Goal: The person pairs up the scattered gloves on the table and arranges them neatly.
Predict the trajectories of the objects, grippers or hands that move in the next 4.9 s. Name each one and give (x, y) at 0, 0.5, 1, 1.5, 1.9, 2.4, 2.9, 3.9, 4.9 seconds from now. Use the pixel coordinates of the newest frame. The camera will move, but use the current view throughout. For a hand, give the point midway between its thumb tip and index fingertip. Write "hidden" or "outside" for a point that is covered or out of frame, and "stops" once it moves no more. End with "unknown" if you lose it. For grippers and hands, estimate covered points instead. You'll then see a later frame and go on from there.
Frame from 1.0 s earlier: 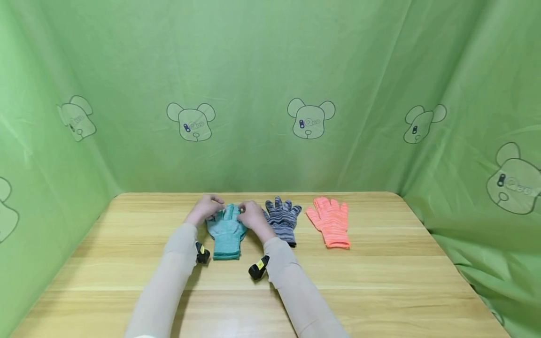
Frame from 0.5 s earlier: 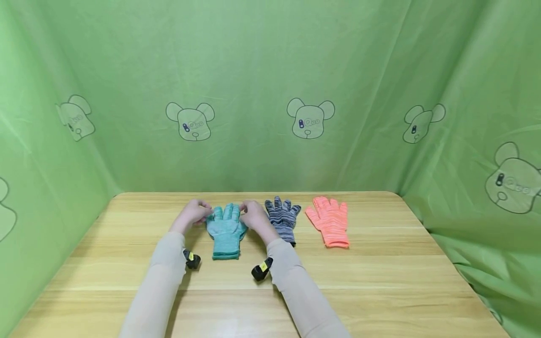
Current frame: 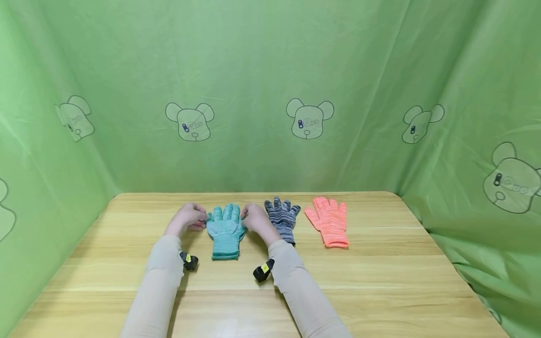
left hand: (222, 214) (224, 216) (224, 215) (224, 216) (224, 217) (224, 215) (221, 207) (220, 194) (227, 192)
right hand: (258, 219) (260, 220) (259, 218) (261, 222) (262, 223) (262, 220) (261, 216) (283, 203) (324, 202)

